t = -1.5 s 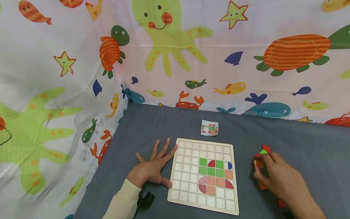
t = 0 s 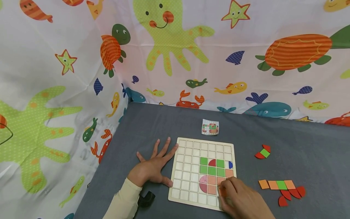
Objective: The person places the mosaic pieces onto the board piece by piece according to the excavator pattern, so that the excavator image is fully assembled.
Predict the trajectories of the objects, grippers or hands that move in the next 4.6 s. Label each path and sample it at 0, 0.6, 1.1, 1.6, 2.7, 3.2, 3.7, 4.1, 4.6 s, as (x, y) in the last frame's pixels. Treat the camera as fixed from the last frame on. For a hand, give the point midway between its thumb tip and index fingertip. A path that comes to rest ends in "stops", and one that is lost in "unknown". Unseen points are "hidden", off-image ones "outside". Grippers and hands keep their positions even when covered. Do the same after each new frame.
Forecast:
right hand: (221, 192) (221, 193) (221, 193) (220, 193) (243, 169) (261, 161) (262, 158) (259, 157) (255, 157)

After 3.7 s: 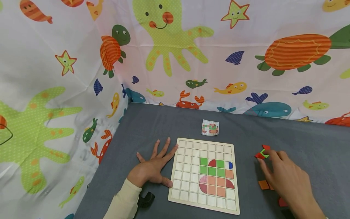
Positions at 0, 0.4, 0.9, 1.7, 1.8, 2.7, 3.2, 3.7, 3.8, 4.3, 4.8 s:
red quarter-circle tile: (259, 156) (259, 156) (260, 157) (253, 162) (249, 165) (230, 192) stops
right hand: (262, 159) (259, 158) (255, 158) (250, 164) (247, 167) (229, 195) (228, 198) stops

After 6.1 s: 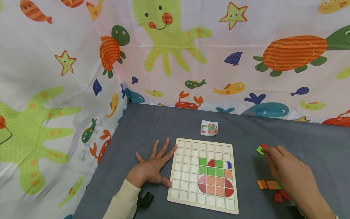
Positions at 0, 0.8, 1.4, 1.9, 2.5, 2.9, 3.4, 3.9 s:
red quarter-circle tile: (265, 147) (265, 147) (266, 147) (269, 146) (242, 145) (226, 144) (209, 149) (203, 153)
right hand: (264, 156) (265, 149) (265, 148) (267, 148) (242, 145) (227, 144) (212, 150) (206, 152)

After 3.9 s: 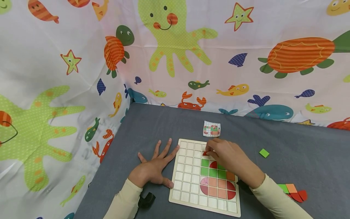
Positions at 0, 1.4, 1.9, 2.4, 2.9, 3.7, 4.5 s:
right hand: (208, 153) (207, 155) (205, 156) (216, 154) (251, 162) (270, 191) (269, 189)

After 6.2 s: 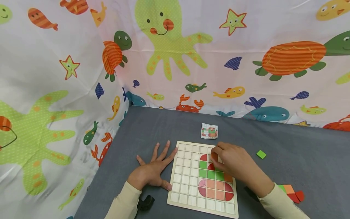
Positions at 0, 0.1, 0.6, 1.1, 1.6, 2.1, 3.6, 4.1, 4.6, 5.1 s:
right hand: (214, 157) (213, 157) (211, 157) (210, 159) (217, 160) (219, 164) (280, 171) (300, 193) (301, 196) (294, 193)

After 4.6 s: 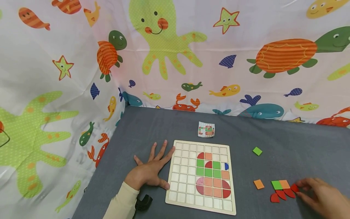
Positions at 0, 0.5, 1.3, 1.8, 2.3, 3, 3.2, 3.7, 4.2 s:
red quarter-circle tile: (295, 188) (292, 185) (265, 162) (236, 154) (220, 154) (215, 155) stops
right hand: (297, 191) (289, 188) (263, 164) (234, 155) (219, 155) (214, 156) stops

